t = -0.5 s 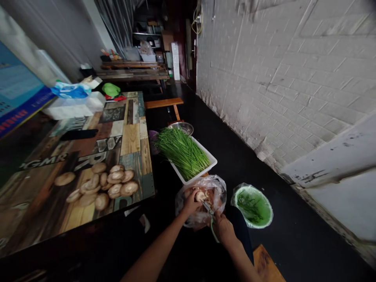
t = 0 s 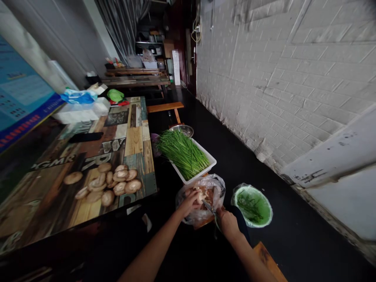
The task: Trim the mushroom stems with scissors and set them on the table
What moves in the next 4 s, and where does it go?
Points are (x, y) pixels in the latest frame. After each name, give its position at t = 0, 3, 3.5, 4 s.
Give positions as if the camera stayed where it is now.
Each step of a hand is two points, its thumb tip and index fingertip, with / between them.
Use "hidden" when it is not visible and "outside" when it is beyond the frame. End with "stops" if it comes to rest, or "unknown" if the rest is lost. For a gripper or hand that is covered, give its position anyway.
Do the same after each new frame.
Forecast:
green-handled scissors: (214, 213) (211, 213) (202, 202) (214, 201)
brown mushroom: (199, 197) hidden hidden (190, 200)
right hand: (219, 219)/(217, 214) (212, 216)/(209, 204) (203, 203)/(201, 191) (209, 199)/(209, 189)

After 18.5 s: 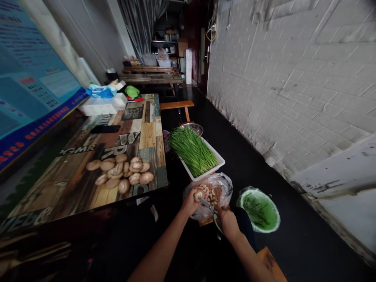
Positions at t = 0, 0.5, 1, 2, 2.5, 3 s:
green-handled scissors: (213, 211) (214, 209) (216, 217) (209, 211) (253, 240) outside
brown mushroom: (199, 195) (199, 196) (199, 194) (138, 191) (82, 189) (82, 189)
right hand: (220, 219)/(214, 207) (222, 218)/(215, 206) (212, 216)/(210, 211) (201, 219)/(203, 207) unknown

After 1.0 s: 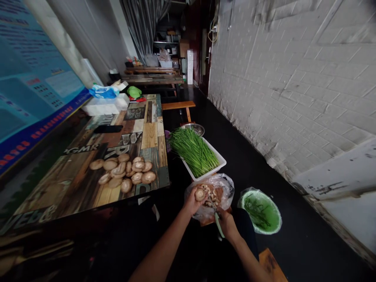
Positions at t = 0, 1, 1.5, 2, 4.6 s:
green-handled scissors: (217, 217) (210, 210) (254, 240) outside (277, 231)
clear plastic bag of mushroom stems: (210, 197) (210, 197) (210, 197) (212, 200) (251, 206)
brown mushroom: (200, 193) (139, 190) (84, 188) (84, 188) hidden
right hand: (212, 216)/(211, 211) (202, 218)/(204, 206) unknown

